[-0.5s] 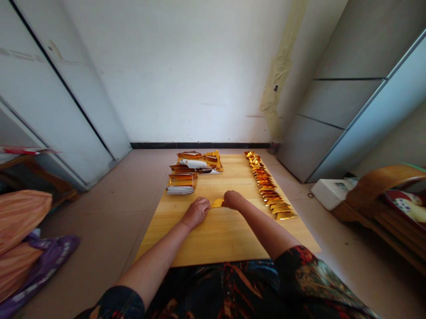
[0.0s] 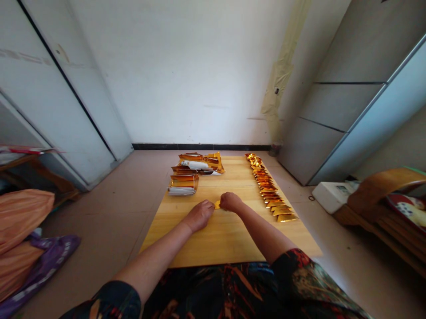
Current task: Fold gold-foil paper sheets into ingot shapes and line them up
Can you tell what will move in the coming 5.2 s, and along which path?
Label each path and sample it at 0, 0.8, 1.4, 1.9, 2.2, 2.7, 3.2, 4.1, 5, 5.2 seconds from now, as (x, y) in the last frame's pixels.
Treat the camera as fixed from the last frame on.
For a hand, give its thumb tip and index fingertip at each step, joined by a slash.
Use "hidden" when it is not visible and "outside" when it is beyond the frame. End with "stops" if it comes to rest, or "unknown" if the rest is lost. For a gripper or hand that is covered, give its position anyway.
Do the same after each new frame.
left hand: (212, 211)/(215, 214) (210, 210)/(214, 213) (209, 211)/(213, 214) (209, 211)/(213, 214) (208, 211)/(213, 214) (209, 211)/(213, 214) (209, 211)/(213, 214) (207, 212)/(211, 214) (214, 207)/(218, 201) (215, 204)/(219, 201)
right hand: (221, 204)/(221, 204) (217, 210)/(220, 203) (225, 209)/(225, 205) (231, 208)/(229, 205) (236, 207)/(234, 205) (237, 190)/(232, 189) (220, 205)/(218, 206) (229, 208)/(229, 206) (230, 206)/(225, 201) (228, 206)/(225, 203)

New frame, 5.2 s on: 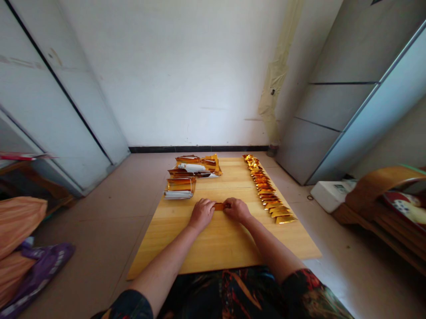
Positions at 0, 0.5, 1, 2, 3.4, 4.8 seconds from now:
right hand: (226, 209)/(223, 206) (223, 207)/(223, 207) (224, 208)/(224, 202) (222, 207)/(223, 209) (218, 209)/(216, 209) (223, 205)/(223, 210)

